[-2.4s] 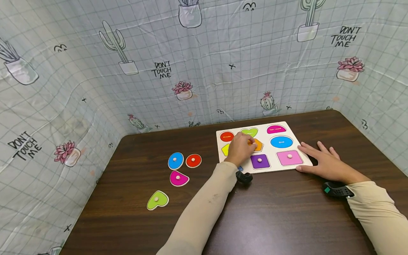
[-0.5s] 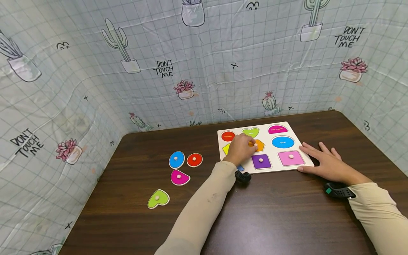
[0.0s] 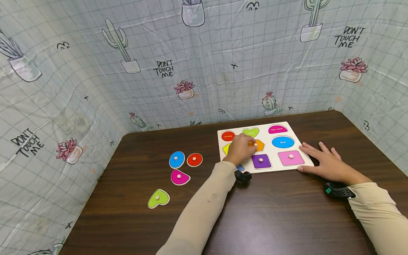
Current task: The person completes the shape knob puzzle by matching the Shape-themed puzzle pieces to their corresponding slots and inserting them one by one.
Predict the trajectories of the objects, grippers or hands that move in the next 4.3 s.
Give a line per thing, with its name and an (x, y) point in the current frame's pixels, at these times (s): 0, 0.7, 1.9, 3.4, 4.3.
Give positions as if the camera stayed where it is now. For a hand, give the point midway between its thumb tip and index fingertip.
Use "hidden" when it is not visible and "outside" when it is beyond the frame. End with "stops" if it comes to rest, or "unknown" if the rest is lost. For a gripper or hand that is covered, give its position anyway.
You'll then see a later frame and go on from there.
left hand: (256, 144) (257, 143) (239, 147) (185, 147) (177, 154)

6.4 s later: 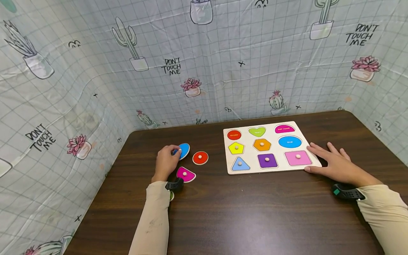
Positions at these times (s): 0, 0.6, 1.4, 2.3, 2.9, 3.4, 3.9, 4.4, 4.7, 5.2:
blue oval puzzle piece: (182, 151) (188, 147) (204, 145) (217, 147) (228, 144) (237, 143) (246, 141) (256, 140) (262, 139) (274, 140)
left hand: (183, 149) (189, 146) (205, 143) (217, 144) (229, 142) (237, 141) (245, 140) (254, 139) (261, 138) (272, 137)

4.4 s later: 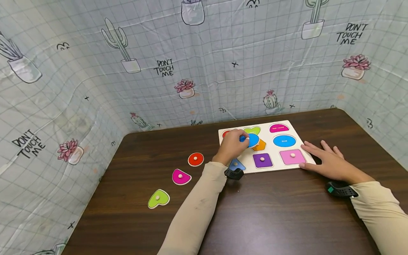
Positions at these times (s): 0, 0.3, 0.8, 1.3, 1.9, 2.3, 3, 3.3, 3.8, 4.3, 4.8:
blue oval puzzle piece: (251, 140) (257, 139) (268, 139) (280, 135) (284, 137) (287, 137) (288, 140) (288, 141) (287, 141) (288, 141) (284, 140)
left hand: (249, 139) (256, 138) (266, 137) (279, 134) (283, 135) (286, 136) (286, 137) (286, 137) (285, 138) (285, 138) (277, 139)

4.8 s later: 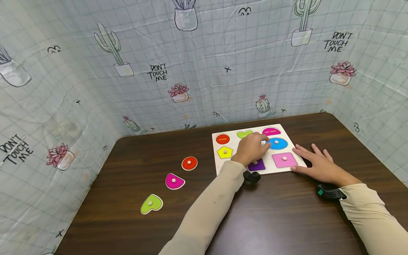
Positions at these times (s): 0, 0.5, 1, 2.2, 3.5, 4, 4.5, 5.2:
red circle puzzle piece: (189, 164) (189, 164) (189, 164) (189, 164) (190, 162) (188, 158) (192, 154) (194, 151)
left hand: (269, 142) (255, 146) (229, 147) (194, 156) (192, 160) (191, 156) (194, 153) (197, 150)

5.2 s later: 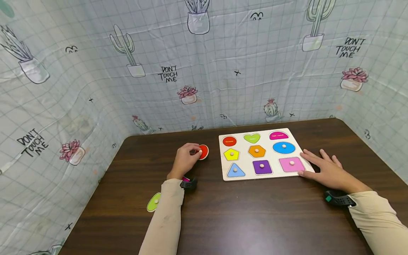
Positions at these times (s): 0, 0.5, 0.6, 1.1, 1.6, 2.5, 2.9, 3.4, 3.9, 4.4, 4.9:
red circle puzzle piece: (201, 152) (215, 147) (217, 146) (220, 146) (225, 144) (229, 139) stops
left hand: (204, 151) (216, 147) (218, 146) (222, 146) (226, 144) (229, 138) (230, 138) (231, 139) (231, 139) (231, 139) (225, 145)

